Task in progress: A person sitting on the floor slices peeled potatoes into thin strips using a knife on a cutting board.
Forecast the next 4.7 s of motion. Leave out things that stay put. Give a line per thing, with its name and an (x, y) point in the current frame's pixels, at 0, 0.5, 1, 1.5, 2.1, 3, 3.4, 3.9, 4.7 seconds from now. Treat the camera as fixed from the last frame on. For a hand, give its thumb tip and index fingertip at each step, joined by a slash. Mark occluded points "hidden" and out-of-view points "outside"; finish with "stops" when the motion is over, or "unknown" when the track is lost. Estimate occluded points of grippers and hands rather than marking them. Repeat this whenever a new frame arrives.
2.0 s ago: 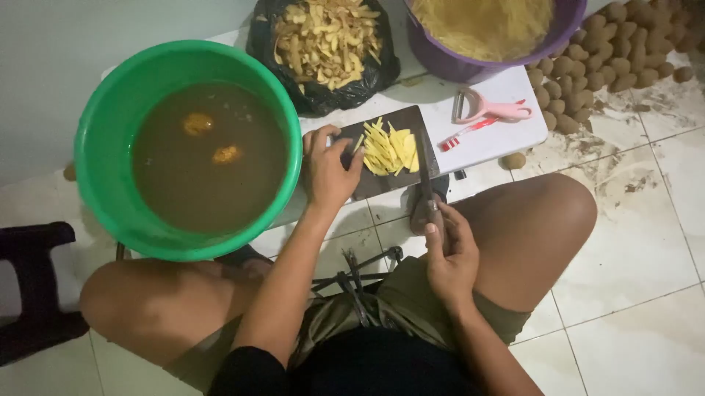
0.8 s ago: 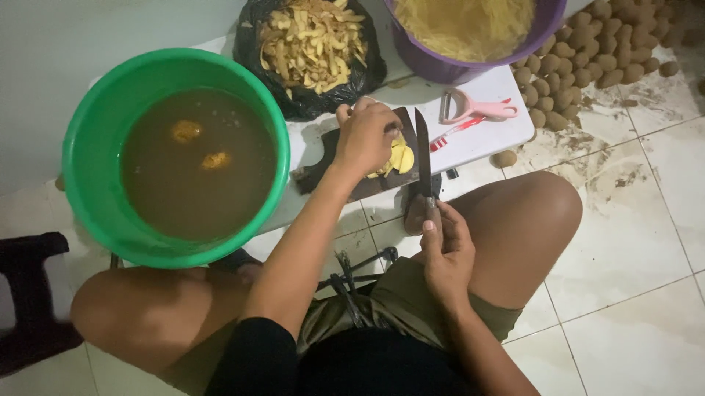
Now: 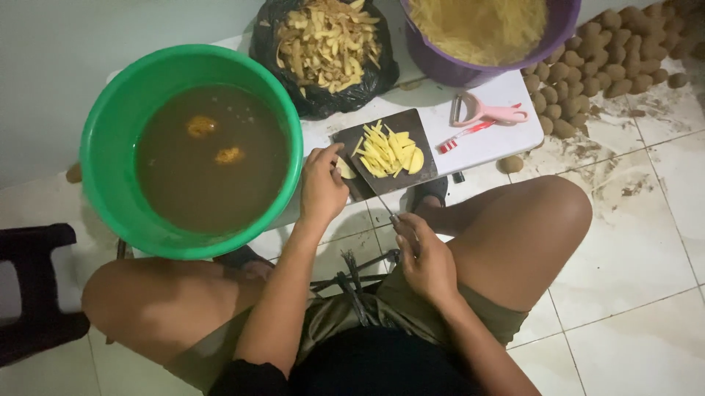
kitchen knife: (382, 202) (393, 198) (383, 205) (389, 199) (402, 197) (400, 197) (404, 202) (387, 204) (381, 211)
half-round potato slice: (345, 168) (353, 172) (355, 173) (357, 175) hidden hidden hidden (358, 173) (360, 174)
left hand: (335, 170)/(342, 148) (345, 171)/(352, 154) (351, 184)/(351, 173) (354, 179)/(353, 168) (401, 172)/(382, 158) (395, 179)/(386, 153) (414, 172)/(404, 153) (358, 183)/(354, 179) (350, 177)/(355, 174)
right hand: (401, 241)/(403, 217) (406, 235)/(411, 213) (398, 244)/(401, 222) (406, 241)/(410, 219) (411, 243)/(412, 213) (411, 242)/(412, 214) (411, 241)/(414, 211) (403, 242)/(403, 216) (392, 259)/(395, 232)

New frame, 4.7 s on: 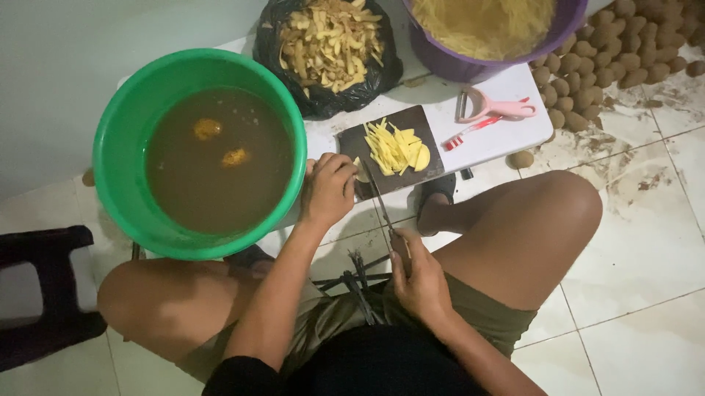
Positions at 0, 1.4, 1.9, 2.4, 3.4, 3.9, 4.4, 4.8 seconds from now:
right hand: (395, 257)/(398, 230) (387, 247)/(387, 231) (385, 243)/(384, 228) (390, 246)/(390, 234) (386, 249)/(386, 235) (389, 253)/(389, 240) (388, 248)/(389, 234) (386, 248)/(385, 236)

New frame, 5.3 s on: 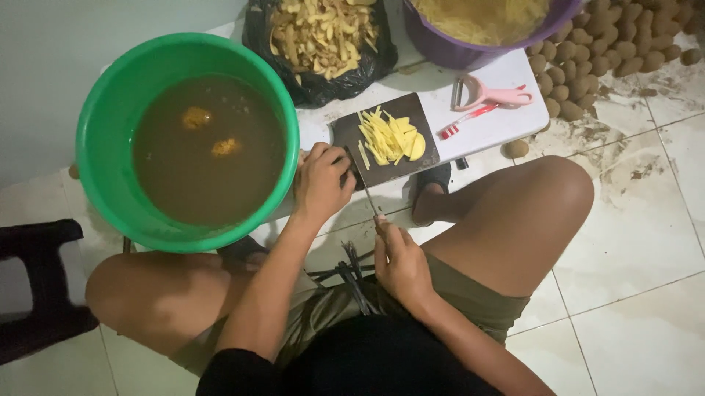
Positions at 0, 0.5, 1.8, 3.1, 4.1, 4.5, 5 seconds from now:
kitchen knife: (369, 197) (378, 201) (374, 199) (379, 212) (377, 206) stops
right hand: (379, 238)/(378, 223) (390, 248)/(391, 235) (388, 243)/(387, 228) (397, 260)/(395, 239) (393, 247)/(392, 234) stops

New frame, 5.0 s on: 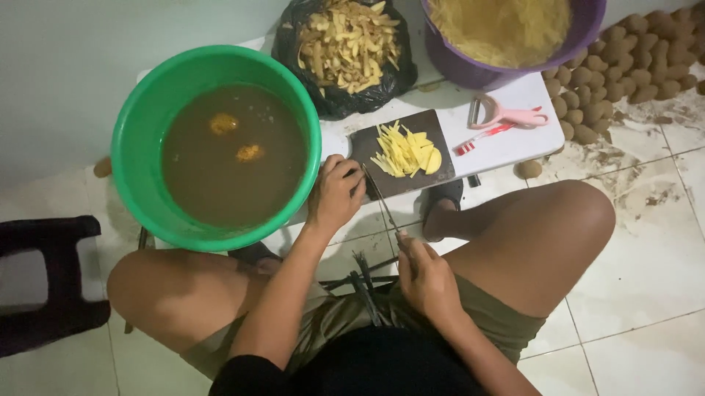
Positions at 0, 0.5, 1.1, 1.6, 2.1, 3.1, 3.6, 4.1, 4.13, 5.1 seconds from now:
kitchen knife: (388, 211) (387, 211) (393, 222) (389, 216) (404, 206) (464, 190) (464, 193) (416, 202) (408, 205) (393, 211)
half-round potato slice: (363, 171) (364, 169) (365, 171) (365, 171) (379, 158) hidden hidden hidden hidden hidden
left hand: (363, 178)/(364, 175) (361, 177)/(363, 176) (365, 175)/(364, 174) (359, 173)/(362, 173) (354, 167)/(356, 161) (433, 170)/(424, 161) (423, 157)/(422, 154) (366, 168)/(363, 163) (365, 169)/(363, 164) (365, 180)/(366, 176)
right hand: (400, 255)/(399, 241) (399, 254)/(399, 242) (407, 270)/(407, 255) (408, 263)/(407, 248) (418, 253)/(418, 233) (462, 243)/(471, 219) (464, 244)/(472, 221) (427, 245)/(428, 226) (422, 247)/(423, 228) (406, 255)/(406, 238)

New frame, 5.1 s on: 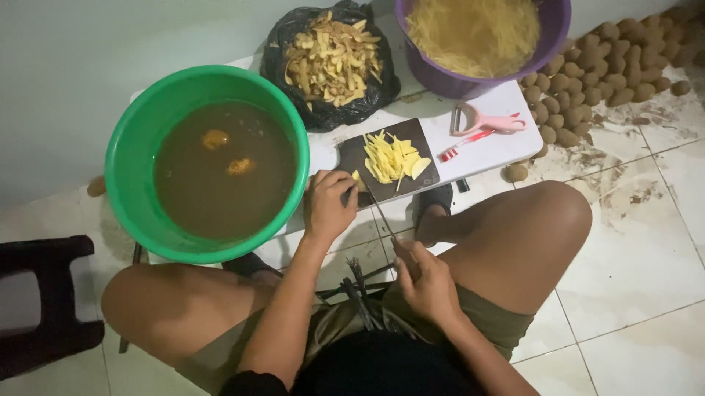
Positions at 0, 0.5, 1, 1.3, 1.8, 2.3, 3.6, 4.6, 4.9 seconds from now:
right hand: (397, 261)/(396, 244) (386, 274)/(389, 251) (382, 262)/(384, 245) (382, 262)/(383, 245) (382, 262)/(382, 242) (383, 255)/(382, 238) (382, 260)/(383, 243) (382, 254)/(382, 240) (390, 262)/(391, 246)

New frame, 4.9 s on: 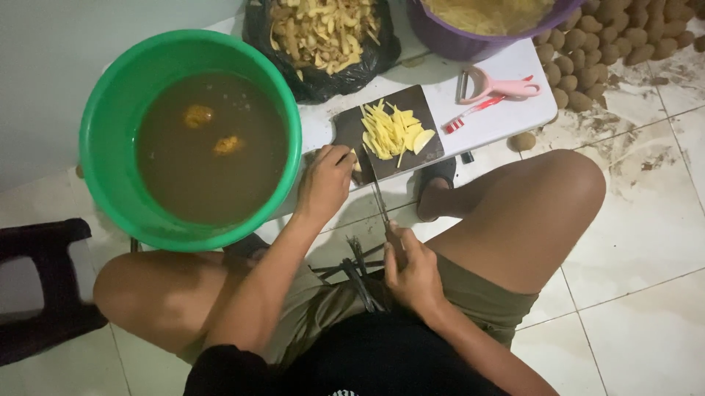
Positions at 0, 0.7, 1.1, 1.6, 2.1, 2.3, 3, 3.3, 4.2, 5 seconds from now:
right hand: (390, 248)/(391, 231) (380, 245)/(382, 226) (379, 244)/(380, 224) (381, 245)/(380, 228) (379, 244)/(378, 227) (379, 243)/(378, 225) (383, 249)/(383, 231) (381, 248)/(381, 231) (376, 245)/(376, 231) (384, 248)/(384, 229)

